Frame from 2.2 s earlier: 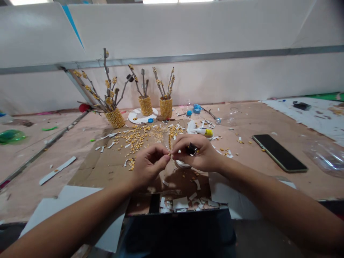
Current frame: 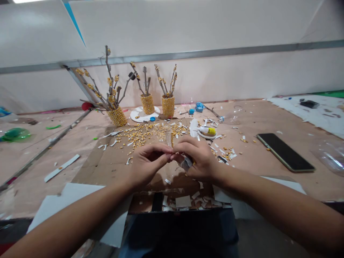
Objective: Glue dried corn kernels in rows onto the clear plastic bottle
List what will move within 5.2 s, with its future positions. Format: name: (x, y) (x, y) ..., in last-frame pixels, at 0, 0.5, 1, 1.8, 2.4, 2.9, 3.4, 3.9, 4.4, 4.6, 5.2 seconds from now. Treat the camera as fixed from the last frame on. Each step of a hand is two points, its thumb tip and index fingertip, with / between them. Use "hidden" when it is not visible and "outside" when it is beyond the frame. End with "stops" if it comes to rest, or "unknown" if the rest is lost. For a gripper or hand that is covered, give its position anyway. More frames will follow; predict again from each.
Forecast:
yellow utility knife: (186, 163) (181, 153) (175, 155) (174, 156) (173, 157) (172, 159) (172, 159) (181, 152) (189, 164) (190, 157) (200, 141)
left hand: (174, 155)/(172, 153) (171, 153)/(169, 151) (172, 154)/(170, 151) (173, 154)/(170, 152) (177, 159)/(169, 154) (179, 159)/(169, 157) (176, 158)/(169, 157) (171, 154)/(168, 155) (173, 154)/(172, 158) (173, 154)/(172, 158) (166, 148)/(155, 137)
right hand: (176, 156)/(172, 155) (171, 165)/(178, 154) (169, 163)/(174, 155) (168, 163)/(172, 155) (167, 165)/(169, 156) (165, 167)/(172, 157) (165, 166)/(170, 160) (175, 160)/(179, 157) (173, 162)/(169, 158) (175, 154)/(173, 155) (189, 144)/(190, 147)

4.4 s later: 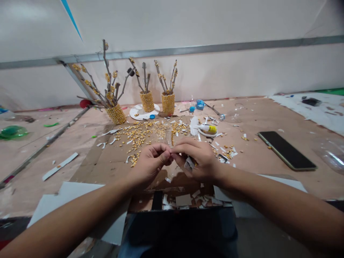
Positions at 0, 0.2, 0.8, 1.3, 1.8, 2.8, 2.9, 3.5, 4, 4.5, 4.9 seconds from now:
yellow utility knife: (189, 163) (190, 156) (201, 139) (194, 137) (193, 147) (193, 143) (193, 142) (193, 140) (191, 141) (207, 118) (199, 126)
corn kernel: (171, 149) (173, 149) hidden hidden (173, 141) (175, 143) (174, 144) (173, 146) (173, 146) hidden hidden
left hand: (173, 153)/(172, 156) (173, 152)/(172, 157) (165, 146)/(154, 135) (159, 135)/(156, 126) (154, 134)/(151, 125) (157, 139)/(152, 124) (157, 140)/(152, 123) (161, 145)/(154, 124) (162, 146)/(155, 124) (168, 145)/(160, 126) (168, 148)/(154, 119)
right hand: (173, 160)/(169, 156) (175, 152)/(174, 153) (189, 142)/(190, 145) (182, 138)/(181, 139) (179, 145)/(174, 146) (176, 145)/(177, 144) (175, 145)/(178, 141) (173, 147)/(178, 135) (174, 147)/(177, 138) (194, 119)/(196, 122) (194, 133)/(193, 133)

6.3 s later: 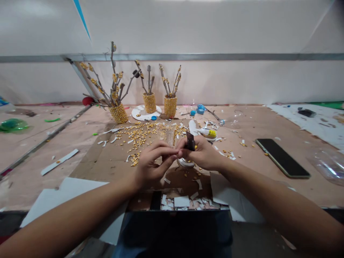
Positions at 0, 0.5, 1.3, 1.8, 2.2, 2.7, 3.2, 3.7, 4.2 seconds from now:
yellow utility knife: (191, 141) (197, 162) (179, 154) (176, 158) (182, 150) (195, 158) (196, 159) (200, 141) (199, 136)
corn kernel: (179, 151) (175, 152) (173, 150) hidden hidden hidden hidden (181, 141) (181, 134)
left hand: (177, 157)/(180, 154) (177, 153)/(175, 156) (176, 151)/(172, 154) (176, 156)/(173, 159) (175, 162)/(172, 165) (175, 155)/(173, 160) (177, 152)/(173, 157) (165, 141)/(152, 132) (163, 136)/(154, 125)
right hand: (173, 157)/(177, 157) (180, 158)/(173, 157) (175, 161)/(176, 160) (174, 168)/(173, 163) (181, 158)/(182, 158) (176, 156)/(172, 157) (177, 155)/(173, 156) (183, 142)/(183, 143) (184, 136)/(181, 137)

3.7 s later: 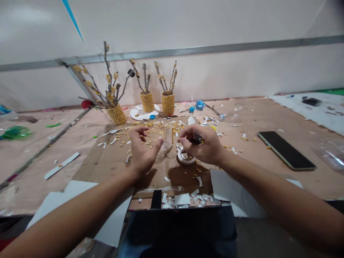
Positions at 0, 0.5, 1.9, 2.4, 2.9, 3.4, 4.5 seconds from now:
clear plastic bottle with corn rows: (164, 140) (157, 134) (154, 134) (155, 134) stops
yellow utility knife: (197, 138) (196, 133) (199, 147) (197, 149) (196, 147) (194, 146) (193, 142)
left hand: (163, 140)/(150, 132) (161, 135)/(151, 124) (156, 141)/(143, 121) (156, 144)/(143, 121) (155, 146)/(144, 120) (155, 145)/(146, 121) (157, 142)/(147, 120)
right hand: (180, 140)/(180, 142) (182, 134)/(179, 135) (174, 146)/(177, 147) (175, 146)/(177, 148) (176, 145)/(180, 148) (175, 146)/(178, 144) (175, 144)/(178, 142)

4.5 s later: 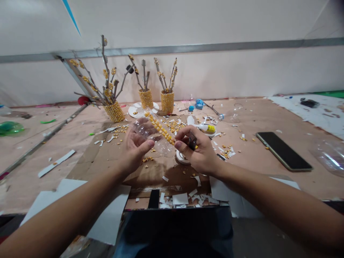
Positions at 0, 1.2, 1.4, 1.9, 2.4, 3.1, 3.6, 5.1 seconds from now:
clear plastic bottle with corn rows: (156, 133) (153, 134) (153, 135) (158, 138) (162, 136) (161, 136) (149, 131) (162, 144)
yellow utility knife: (192, 142) (195, 131) (193, 128) (191, 133) (192, 132) (193, 134) (195, 141) (195, 141)
white glue bottle with yellow label: (212, 127) (212, 127) (212, 127) (212, 127) hidden hidden (204, 125) (196, 123)
corn kernel: (174, 144) (159, 145) (158, 148) hidden hidden hidden hidden hidden
left hand: (155, 141)/(145, 118) (145, 131)/(156, 124) (146, 133)/(155, 122) (158, 138)/(152, 122) (168, 144)/(156, 123) (165, 141)/(156, 121) (141, 131)/(153, 125) (161, 144)/(159, 127)
right hand: (174, 143)/(177, 141) (181, 129)/(185, 131) (182, 128)/(185, 127) (185, 135)/(186, 132) (186, 134)/(189, 130) (187, 137)/(189, 134) (198, 129)/(201, 124) (194, 118)/(194, 123)

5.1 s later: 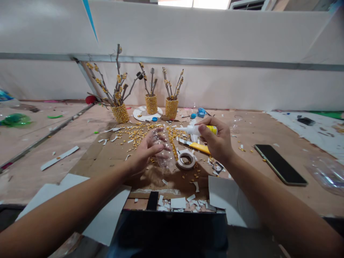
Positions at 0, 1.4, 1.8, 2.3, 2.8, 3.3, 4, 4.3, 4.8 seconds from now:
clear plastic bottle with corn rows: (165, 147) (162, 142) (166, 142) (167, 143) (166, 153) (168, 161) (169, 161) (170, 162) (175, 170)
white glue bottle with yellow label: (201, 130) (201, 130) (202, 130) (203, 133) (201, 139) (194, 142) (194, 141) (200, 140) (199, 143)
left hand: (164, 147)/(163, 130) (168, 147)/(161, 129) (161, 146)/(165, 131) (166, 146)/(168, 133) (160, 139)/(161, 142) (163, 143)/(163, 148) (164, 142)/(162, 148) (166, 142)/(162, 148) (171, 148)/(167, 154)
right hand: (198, 125)/(197, 130) (200, 122)/(200, 129) (201, 123)/(200, 128) (200, 127)/(200, 132) (199, 133)/(198, 137) (195, 134)/(195, 139) (192, 138)/(195, 134) (198, 136)/(201, 135) (196, 144)/(197, 139)

